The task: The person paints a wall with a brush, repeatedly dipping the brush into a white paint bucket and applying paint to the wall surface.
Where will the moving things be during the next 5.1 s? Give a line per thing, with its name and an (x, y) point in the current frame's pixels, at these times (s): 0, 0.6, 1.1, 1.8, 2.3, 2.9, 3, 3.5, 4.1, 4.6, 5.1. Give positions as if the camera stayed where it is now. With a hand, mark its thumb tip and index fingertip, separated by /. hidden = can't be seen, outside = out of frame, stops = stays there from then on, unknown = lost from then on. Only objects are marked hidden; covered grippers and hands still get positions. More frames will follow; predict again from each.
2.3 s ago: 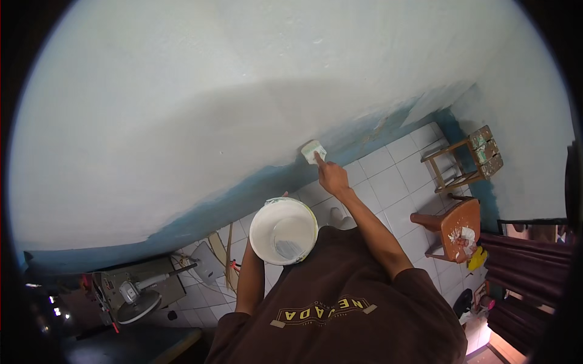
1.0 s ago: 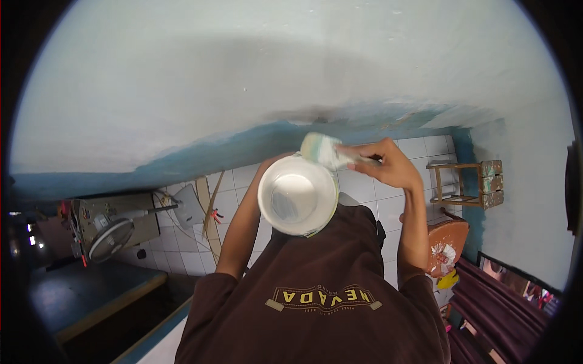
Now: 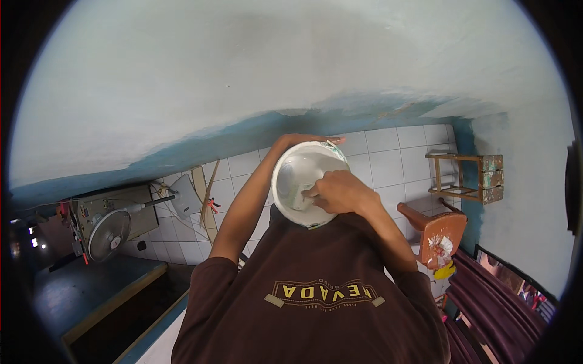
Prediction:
white paint bucket: (308, 184) (289, 179) (276, 192) (276, 201) (279, 202) (279, 197) (277, 198) (280, 196) (279, 193) (279, 191) (284, 191)
wide paint brush: (304, 196) (315, 182) (340, 112) (337, 126) (324, 84) (332, 106) (330, 99) (330, 104) (325, 76) (336, 114) (333, 70)
left hand: (333, 153)/(338, 152) (288, 138)/(300, 136) (279, 145)/(288, 159) (281, 152)/(286, 170) (289, 155)/(292, 171) (286, 148)/(293, 163) (286, 151)/(291, 167) (289, 149)/(293, 165) (286, 146)/(290, 161) (285, 141)/(290, 155) (296, 144)/(301, 159)
right hand: (318, 195)/(307, 188) (339, 195)/(323, 172) (342, 117)/(336, 125) (335, 124)/(331, 138) (328, 97)/(323, 110) (331, 109)/(330, 116) (327, 101)/(328, 110) (330, 108)/(326, 122) (329, 90)/(320, 109) (334, 115)/(327, 127) (334, 85)/(328, 104)

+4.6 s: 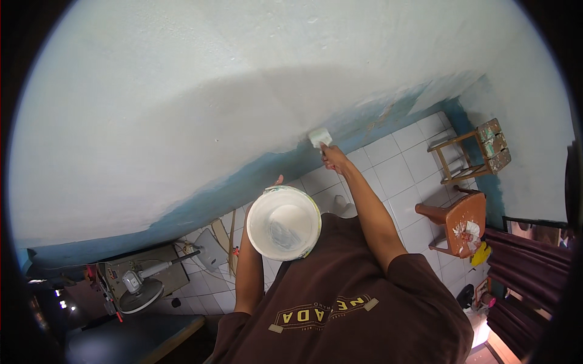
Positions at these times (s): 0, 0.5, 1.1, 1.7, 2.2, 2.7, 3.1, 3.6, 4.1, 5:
white paint bucket: (284, 223) (289, 222) (286, 217) (289, 215) (290, 215) (290, 223) (295, 249) (299, 255) (287, 248) (295, 233)
wide paint brush: (322, 140) (298, 103) (308, 124) (309, 130) (289, 103) (295, 225) (291, 260) (287, 264) (280, 262) (294, 118)
left hand: (279, 178)/(285, 188) (289, 178)/(296, 190) (278, 176)/(290, 186) (276, 182)/(287, 179) (279, 187)/(288, 176) (292, 199)/(301, 190) (305, 216)/(314, 218) (313, 221)/(319, 231) (289, 206)/(296, 218) (277, 191)/(285, 201)
right hand: (320, 141)/(318, 154) (302, 116)/(304, 133) (307, 127)/(309, 146) (312, 133)/(312, 146) (297, 116)/(302, 139) (319, 226)/(303, 220) (305, 266)/(289, 263) (301, 268)/(286, 266) (303, 263)/(288, 255) (302, 130)/(308, 138)

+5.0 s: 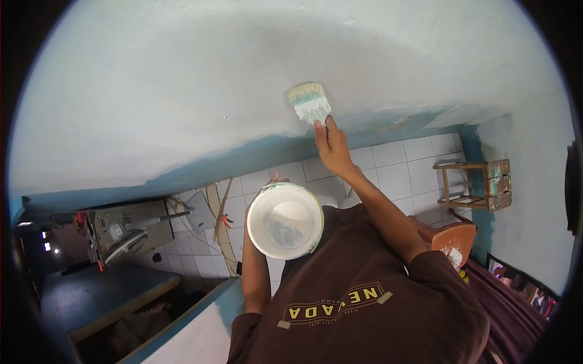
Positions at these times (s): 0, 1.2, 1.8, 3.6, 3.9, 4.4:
white paint bucket: (285, 221) (279, 198) (276, 202) (269, 198) (268, 195) (269, 193)
wide paint brush: (312, 108) (334, 130) (338, 101) (342, 87) (334, 118) (332, 115)
left hand: (277, 175)/(283, 187) (286, 150)/(286, 174) (285, 158)/(281, 173) (273, 155)/(273, 169) (274, 154)/(273, 166) (272, 155)/(276, 162)
right hand: (317, 123)/(321, 132) (335, 135)/(332, 150) (337, 114)/(330, 136) (348, 100)/(343, 126) (334, 125)/(333, 140) (333, 114)/(335, 132)

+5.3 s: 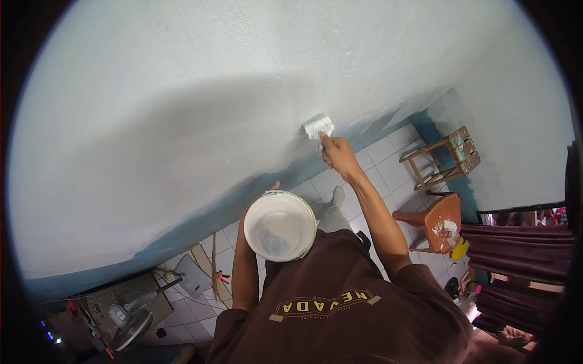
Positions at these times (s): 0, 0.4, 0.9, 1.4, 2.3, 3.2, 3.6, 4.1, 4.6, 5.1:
wide paint brush: (321, 129) (318, 140) (315, 131) (312, 142) (309, 142) (305, 144) (310, 155) (306, 146) (321, 161) (332, 120)
left hand: (272, 182)/(274, 198) (273, 182)/(274, 197) (269, 185)/(274, 196) (267, 195)/(276, 189) (266, 198)/(276, 190) (267, 187)/(277, 198) (268, 187)/(274, 198) (268, 195)/(277, 196) (266, 185)/(272, 197) (268, 187)/(276, 190)
right hand: (321, 131)/(322, 151) (320, 144)/(321, 160) (317, 136)/(322, 158) (315, 149)/(317, 163) (313, 148)/(315, 162) (306, 156)/(311, 155) (313, 167)/(319, 169) (306, 157)/(312, 156) (321, 170)/(324, 176) (333, 134)/(330, 156)

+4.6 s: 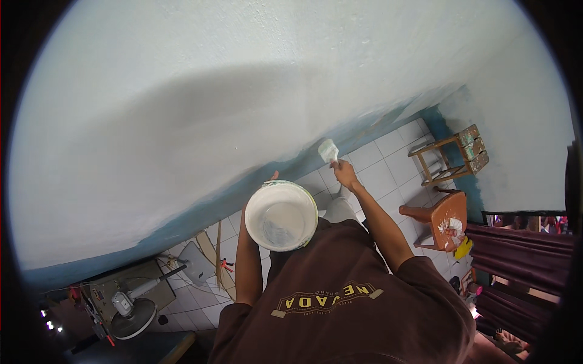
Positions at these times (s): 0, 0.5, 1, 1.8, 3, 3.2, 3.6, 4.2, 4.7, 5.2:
wide paint brush: (330, 153) (342, 110) (326, 148) (325, 133) (327, 152) (329, 126) (360, 124) (335, 126) (336, 136) (322, 145)
right hand: (330, 161)/(333, 168) (343, 125)/(340, 147) (328, 148)/(327, 160) (329, 138)/(329, 153) (326, 149)/(331, 164) (330, 129)/(335, 148) (352, 135)/(350, 137) (328, 140)/(334, 139) (339, 145)/(338, 156) (330, 148)/(331, 160)

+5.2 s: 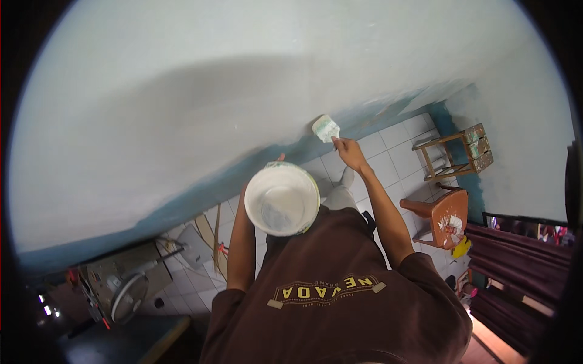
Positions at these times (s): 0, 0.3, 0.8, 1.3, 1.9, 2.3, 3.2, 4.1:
white paint bucket: (282, 199) (296, 199) (307, 198) (304, 198) stops
wide paint brush: (328, 131) (328, 170) (304, 199) stops
left hand: (273, 160)/(281, 167) (296, 168)/(304, 161) (314, 162)/(322, 166) (309, 156)/(316, 169) (308, 161)/(316, 161) (309, 161)/(317, 160) (309, 157)/(318, 163) (304, 161)/(313, 159)
right hand: (336, 135)/(336, 148) (341, 173)/(335, 176) (326, 199)/(312, 200) (331, 198)/(314, 197) (316, 198)/(320, 193) (310, 200)/(318, 195) stops

